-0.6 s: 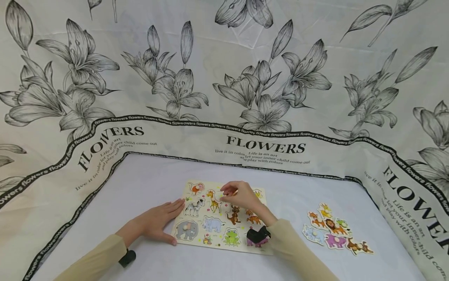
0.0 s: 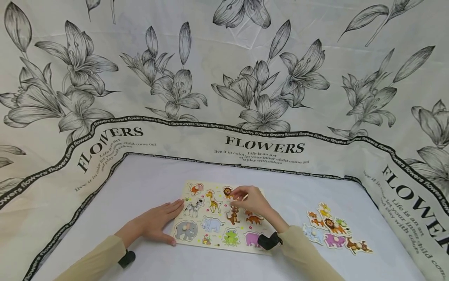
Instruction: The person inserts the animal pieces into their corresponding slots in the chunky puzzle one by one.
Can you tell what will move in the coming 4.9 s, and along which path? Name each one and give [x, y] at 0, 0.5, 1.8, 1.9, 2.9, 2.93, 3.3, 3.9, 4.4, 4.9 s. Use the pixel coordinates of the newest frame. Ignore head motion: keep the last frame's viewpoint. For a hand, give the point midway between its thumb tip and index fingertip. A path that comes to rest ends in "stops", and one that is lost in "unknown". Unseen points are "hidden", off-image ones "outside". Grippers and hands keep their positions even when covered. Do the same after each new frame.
right hand: [237, 199] [250, 202] [283, 208] [285, 208] [305, 215] [306, 216] [313, 221] [316, 228] [318, 231] [318, 234]

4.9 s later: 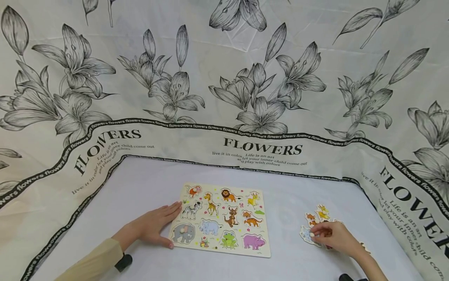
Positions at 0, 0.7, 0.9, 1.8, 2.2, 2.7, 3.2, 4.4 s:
light blue rhino puzzle piece: [311, 236] [309, 235] [307, 233] [289, 229] [280, 226] [266, 224] [254, 221] [226, 213]
right hand: [316, 235] [315, 234] [313, 232] [294, 227] [285, 225] [273, 223] [261, 221] [234, 213]

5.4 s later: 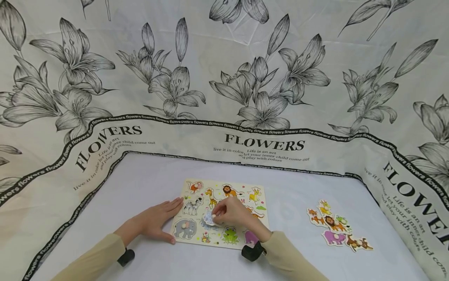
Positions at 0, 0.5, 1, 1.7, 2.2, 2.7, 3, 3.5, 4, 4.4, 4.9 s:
right hand: [220, 218] [218, 220] [217, 221] [217, 223] [217, 223] [217, 222] [219, 221] [227, 217] [236, 214] [245, 213] [257, 212]

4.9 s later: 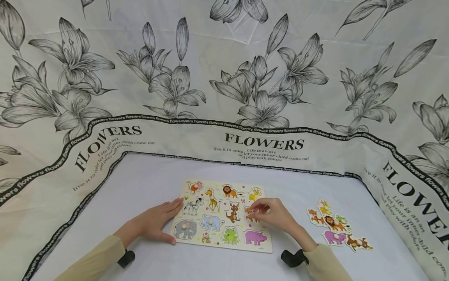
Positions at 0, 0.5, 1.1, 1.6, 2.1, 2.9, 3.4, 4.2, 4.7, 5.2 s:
right hand: [257, 212] [271, 208] [287, 207] [297, 207] [307, 208] [320, 212] [329, 214] [336, 220] [339, 220] [340, 219]

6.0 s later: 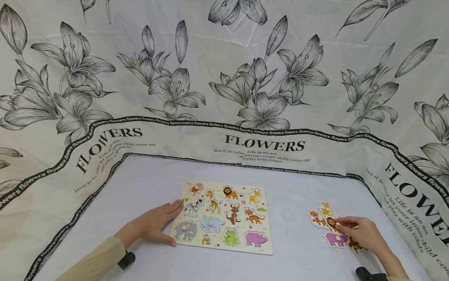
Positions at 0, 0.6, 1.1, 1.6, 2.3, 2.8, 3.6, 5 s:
orange lion puzzle piece: [336, 226] [335, 223] [335, 221] [329, 216] [312, 213] [298, 208] [274, 204] [244, 196]
right hand: [341, 222] [338, 220] [340, 218] [333, 214] [317, 211] [303, 205] [280, 200] [250, 194]

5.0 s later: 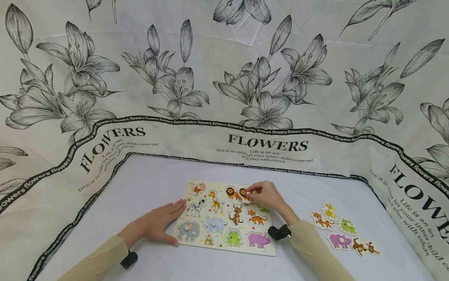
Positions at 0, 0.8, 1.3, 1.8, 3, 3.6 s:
orange lion puzzle piece: [248, 195] [237, 191] stops
right hand: [253, 193] [242, 189] [240, 190] [238, 190] [238, 192] [241, 192]

